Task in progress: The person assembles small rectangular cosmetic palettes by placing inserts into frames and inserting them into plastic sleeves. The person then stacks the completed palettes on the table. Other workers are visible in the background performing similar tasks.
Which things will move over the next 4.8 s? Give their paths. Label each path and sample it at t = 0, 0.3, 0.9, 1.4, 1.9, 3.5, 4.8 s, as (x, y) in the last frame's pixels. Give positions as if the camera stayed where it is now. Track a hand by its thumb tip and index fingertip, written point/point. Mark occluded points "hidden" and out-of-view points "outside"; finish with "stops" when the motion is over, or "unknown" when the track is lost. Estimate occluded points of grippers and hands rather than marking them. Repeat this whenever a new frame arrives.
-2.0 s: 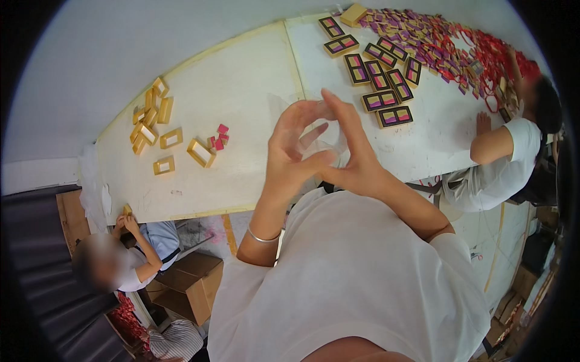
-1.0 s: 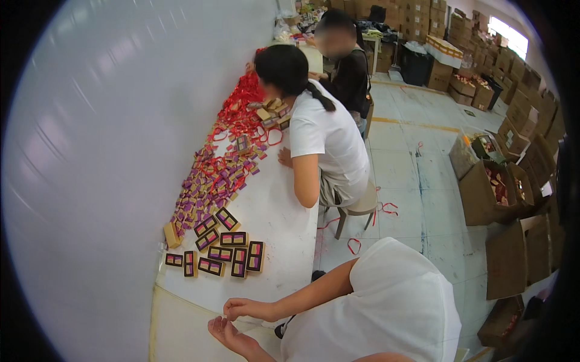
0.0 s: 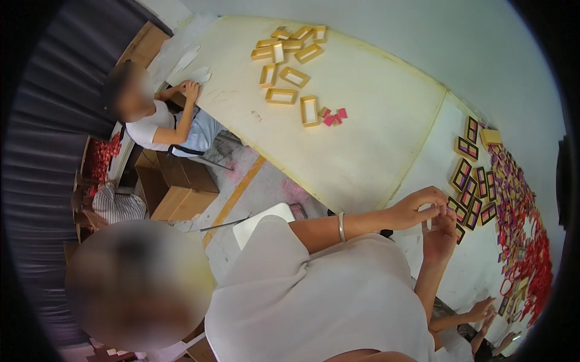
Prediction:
clear plastic sleeve: (433, 220) (433, 212) (426, 205) (426, 198) (432, 188) (417, 154) (405, 139)
gold and black palette box: (457, 210) (457, 210) (457, 210) (457, 210) (457, 210) (457, 210) (445, 215)
left hand: (436, 219)/(443, 210) (430, 221)/(444, 202) (423, 220)/(444, 188) (426, 214)/(442, 183) (436, 205)/(437, 173) (422, 153)/(417, 123) (399, 116)/(409, 123)
right hand: (447, 221)/(449, 213) (457, 213)/(450, 200) (432, 211)/(432, 191) (436, 201)/(434, 183) (442, 201)/(444, 184) (437, 197)/(433, 195) (438, 227)/(450, 212)

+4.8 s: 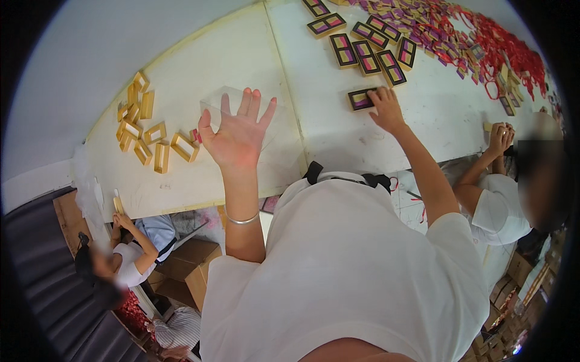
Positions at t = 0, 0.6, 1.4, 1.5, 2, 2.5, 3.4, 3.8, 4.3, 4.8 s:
clear plastic sleeve: (234, 110) (249, 107) (221, 95) (215, 95) (233, 101) (289, 120) (329, 174) (332, 180) stops
gold and black palette box: (366, 99) (318, 119) (310, 116) (304, 119) (283, 130) (286, 123) (328, 177) (331, 183) stops
left hand: (201, 109)/(227, 90) (229, 100)/(238, 102) (200, 105)/(194, 87) (196, 106)/(181, 88) (199, 128)/(196, 83) (232, 131)/(281, 93) (315, 152)/(320, 141) (317, 170)/(319, 165) (323, 172)/(326, 162) (324, 172)/(327, 165)
right hand: (372, 113)/(369, 91) (335, 146)/(333, 106) (322, 159)/(329, 109) (317, 162)/(323, 110) (303, 193)/(310, 112) (306, 167)/(305, 128) (338, 151)/(332, 144) (346, 159)/(334, 161) (343, 170)/(329, 159) (345, 171)/(331, 161)

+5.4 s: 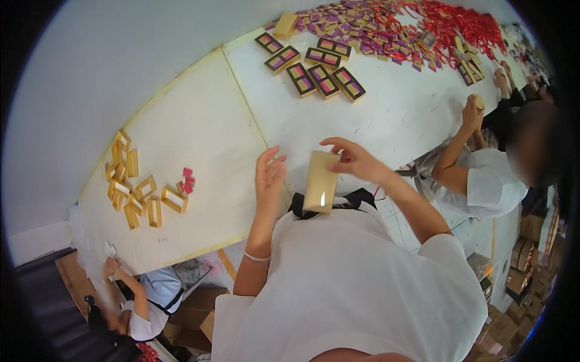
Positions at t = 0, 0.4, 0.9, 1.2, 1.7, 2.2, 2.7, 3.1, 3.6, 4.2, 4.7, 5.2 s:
clear plastic sleeve: (321, 181) (436, 38) (432, 41) (432, 41) (432, 41) (432, 41) hidden hidden hidden hidden hidden hidden
gold and black palette box: (321, 181) (436, 38) (432, 41) (432, 41) (432, 41) (432, 41) hidden hidden hidden hidden hidden hidden
clear plastic sleeve: hidden hidden hidden hidden (281, 121) (270, 125) (267, 143) (269, 173) (254, 188) (276, 185) (276, 174) (232, 188)
left hand: (283, 162)/(282, 154) (275, 167)/(274, 165) (273, 187)/(271, 185) (271, 185)/(270, 183) (286, 132)/(256, 127) (276, 145)/(269, 132) (262, 157)/(258, 139) (241, 152)/(263, 128) (220, 171)/(247, 131) (276, 198)/(272, 144) (290, 186)/(261, 141) (277, 179)/(264, 139)
right hand: (330, 169)/(322, 147) (416, 76)/(422, 75) (309, 48)/(311, 37) (308, 55)/(307, 55) (286, 119)/(284, 116) (268, 109)/(258, 104) (273, 128)/(272, 119) (280, 125)/(275, 108) (309, 116)/(307, 106) (270, 180)/(260, 163) (290, 162)/(271, 153) (287, 163)/(284, 162)

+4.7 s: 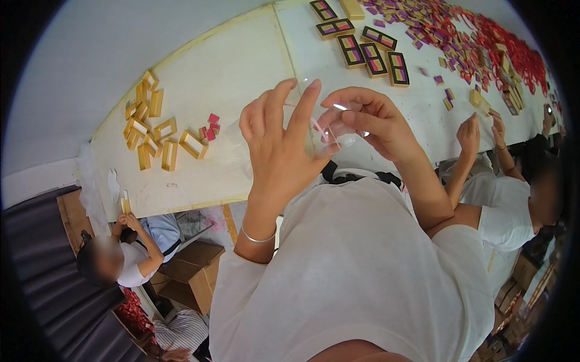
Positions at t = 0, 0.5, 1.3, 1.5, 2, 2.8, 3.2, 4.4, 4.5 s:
clear plastic sleeve: (324, 125) (268, 134) (321, 147) (321, 146) (322, 159) (325, 151) (329, 138) (316, 113) (312, 107)
left hand: (332, 144)/(319, 86) (316, 137)/(317, 89) (322, 149)/(334, 123) (318, 146)/(332, 117) (324, 169)/(337, 113) (326, 141)/(337, 105) (332, 152)/(340, 123) (290, 119)/(338, 112) (288, 121)/(339, 112)
right hand: (345, 115)/(324, 102) (333, 121)/(331, 118) (344, 130)/(343, 129) (344, 132)/(343, 131) (344, 144)/(344, 138) (333, 157)/(332, 153) (334, 128)/(343, 121) (337, 68)/(304, 79) (333, 69)/(300, 83)

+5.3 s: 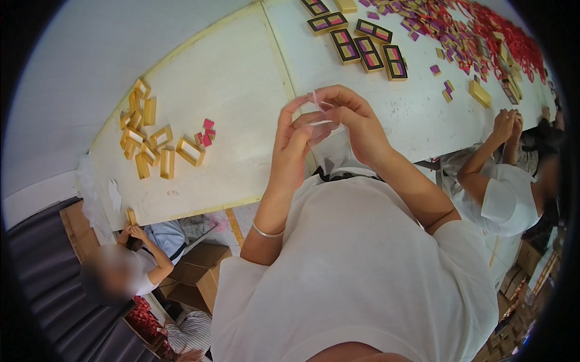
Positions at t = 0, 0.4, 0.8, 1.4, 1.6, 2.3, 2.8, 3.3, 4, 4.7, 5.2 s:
clear plastic sleeve: (328, 136) (334, 151) (346, 154) (339, 163) (337, 165) (333, 164) (335, 163) (335, 163) (331, 159) (309, 143) (267, 112)
gold and black palette box: (369, 53) (369, 53) (369, 53) (369, 53) (369, 53) (369, 53) (369, 53) (369, 53) (369, 53) (369, 53) (380, 61)
left hand: (306, 124)/(310, 101) (316, 137)/(318, 133) (333, 157)/(326, 140) (338, 176)/(332, 147) (341, 176)/(331, 144) (336, 163)/(327, 140) (340, 164)/(332, 139) (339, 160)/(332, 137) (330, 150)/(327, 142) (287, 114)/(305, 103) (238, 101)/(273, 96)
right hand: (332, 114)/(317, 103) (344, 123)/(339, 123) (363, 120)/(355, 122) (351, 164)/(330, 143) (346, 158)/(326, 145) (341, 150)/(326, 142) (340, 143)/(327, 135) (341, 144)/(329, 135) (341, 153)/(332, 141) (330, 87)/(329, 76) (377, 74)/(388, 62)

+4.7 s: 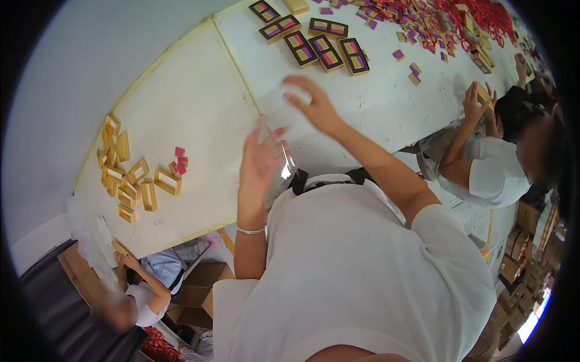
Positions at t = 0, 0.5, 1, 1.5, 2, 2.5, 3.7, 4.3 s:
clear plastic sleeve: (275, 158) (228, 135) (251, 109) (225, 108) (217, 109) (253, 121) (320, 175) (324, 176)
gold and black palette box: (326, 52) (339, 57) (315, 127) (295, 141) (290, 140) (271, 135) (320, 179) (324, 181)
left hand: (247, 135)/(266, 118) (197, 131)/(233, 116) (233, 101)/(235, 109) (212, 109)/(206, 93) (201, 112)/(200, 96) (210, 114)/(250, 96) (299, 156)/(301, 147) (313, 162)/(314, 152)
right hand: (287, 97)/(285, 85) (338, 71)/(348, 56) (336, 148)/(323, 124) (313, 167)/(307, 132) (314, 157)/(309, 123) (309, 164)/(313, 108) (328, 145)/(315, 141) (331, 160)/(318, 149)

